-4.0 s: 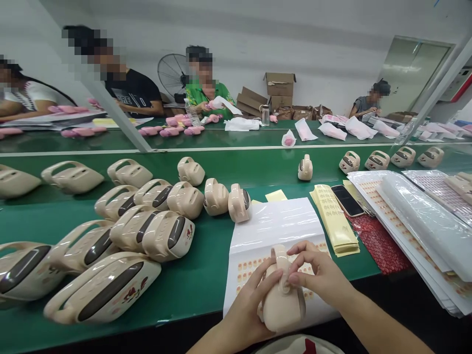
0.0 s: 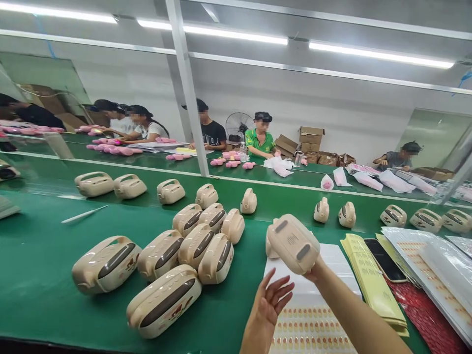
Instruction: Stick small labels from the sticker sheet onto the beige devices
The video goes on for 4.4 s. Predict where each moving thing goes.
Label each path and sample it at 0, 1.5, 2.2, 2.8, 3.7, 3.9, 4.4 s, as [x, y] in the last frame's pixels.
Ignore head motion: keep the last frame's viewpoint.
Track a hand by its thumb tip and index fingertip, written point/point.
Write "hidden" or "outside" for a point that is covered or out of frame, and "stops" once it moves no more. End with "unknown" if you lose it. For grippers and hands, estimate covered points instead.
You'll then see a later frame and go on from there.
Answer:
beige device with handle: [294, 244] [310, 321] [306, 323] [309, 327] outside outside outside
left hand: [262, 298]/[275, 274] [279, 316]/[295, 297] [280, 321]/[295, 302] [283, 321]/[298, 303] outside/[315, 336] outside/[316, 333] outside/[314, 329]
right hand: [294, 250]/[293, 257] [323, 320]/[324, 334] [318, 333]/[315, 334] [323, 313]/[319, 307] [325, 349]/outside outside outside

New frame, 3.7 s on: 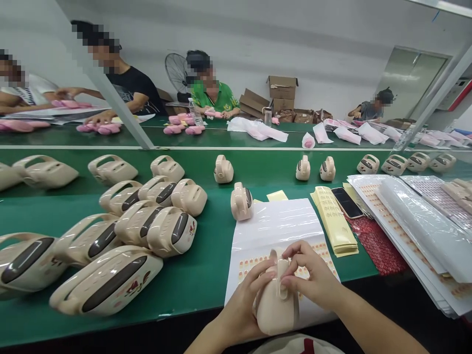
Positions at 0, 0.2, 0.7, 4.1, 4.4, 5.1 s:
beige device with handle: [277, 297] [275, 296] [272, 296] [289, 163] stops
beige device with handle: [223, 169] [223, 169] [223, 169] hidden [256, 261] [269, 249]
right hand: [280, 281]/[287, 285] [281, 286]/[285, 290] [281, 288]/[277, 291] [340, 211]/[342, 215] [342, 211]/[341, 214] [337, 208]/[340, 214]

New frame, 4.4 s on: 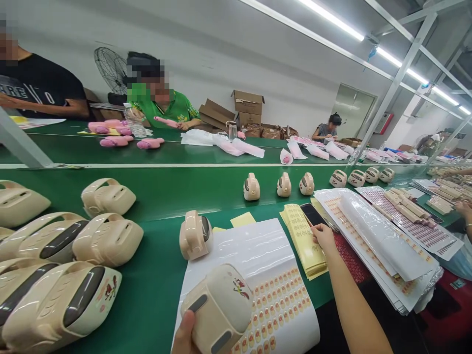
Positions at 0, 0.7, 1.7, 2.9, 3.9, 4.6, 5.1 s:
beige device with handle: [218, 308] [228, 293] [233, 288] [147, 350] [189, 345] [185, 340] [213, 352]
left hand: [187, 300]/[209, 281] [212, 275]/[219, 262] [227, 267]/[228, 259] outside/[141, 312] [173, 343]/[188, 312] [173, 338]/[183, 307] outside/[203, 310]
right hand: [311, 227]/[311, 230] [306, 226]/[310, 232] [251, 279]/[251, 282] [272, 327]/[275, 334] [227, 319]/[233, 327] [272, 346]/[265, 348] [242, 306]/[248, 303]

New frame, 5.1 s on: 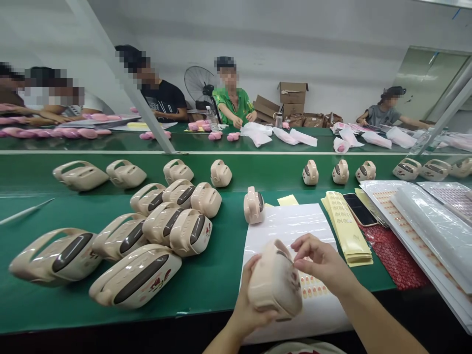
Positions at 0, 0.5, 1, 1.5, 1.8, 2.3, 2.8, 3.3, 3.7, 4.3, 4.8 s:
beige device with handle: [275, 282] [282, 297] [282, 299] [284, 306] [286, 306] [265, 272] [264, 272] [244, 274] [243, 277] [249, 272] [253, 270]
left hand: [272, 313]/[261, 259] [280, 328]/[283, 276] [279, 329]/[281, 279] [283, 341]/[284, 282] outside/[277, 277] [250, 268]/[269, 253] [245, 268]/[258, 254] [214, 302]/[221, 268] [210, 304]/[220, 271] [219, 281]/[232, 258] [231, 271]/[243, 253]
right hand: [292, 262]/[296, 263] [287, 282]/[288, 286] [289, 281]/[293, 288] [286, 301]/[284, 262] [297, 252]/[293, 250] [292, 277]/[285, 274] [292, 278]/[282, 271] [282, 273]/[280, 266] [275, 273]/[280, 266] [279, 273]/[285, 273] [274, 267]/[277, 270]

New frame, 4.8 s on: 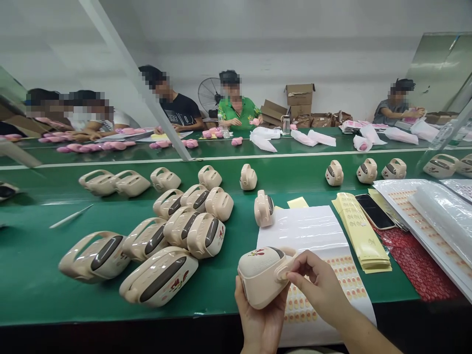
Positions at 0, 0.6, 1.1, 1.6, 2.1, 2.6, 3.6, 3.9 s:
beige device with handle: [264, 275] [264, 277] [266, 278] [273, 278] [272, 274] [261, 277] [253, 286] [249, 287]
left hand: [243, 275]/[254, 257] [244, 279]/[249, 260] [249, 277]/[257, 261] [255, 275]/[267, 261] [254, 273]/[266, 253] [227, 297]/[240, 267] [217, 308]/[233, 277] [216, 306]/[234, 271]
right hand: [285, 273]/[289, 276] [285, 276]/[289, 281] [286, 275]/[288, 277] [291, 268]/[284, 257] [300, 274]/[298, 266] [298, 279]/[295, 270] [291, 277]/[298, 283] [285, 278]/[288, 282]

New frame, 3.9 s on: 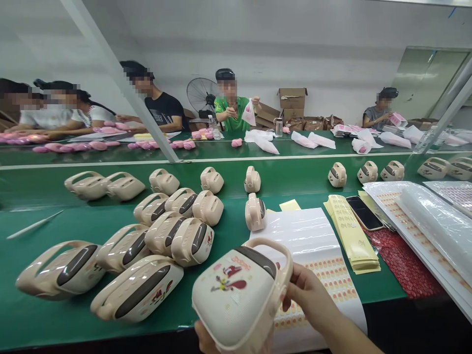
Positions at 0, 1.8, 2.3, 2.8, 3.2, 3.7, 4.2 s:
beige device with handle: [240, 295] [312, 175] stops
beige device with handle: [252, 180] [252, 180] [272, 183] [280, 269] [283, 269] [284, 264] [282, 260]
right hand: [276, 283]/[280, 288] [262, 172]/[269, 170] [288, 184]/[293, 186] [334, 232]/[334, 229] [354, 224]/[354, 228] [352, 220]/[352, 223] [353, 221]/[354, 223]

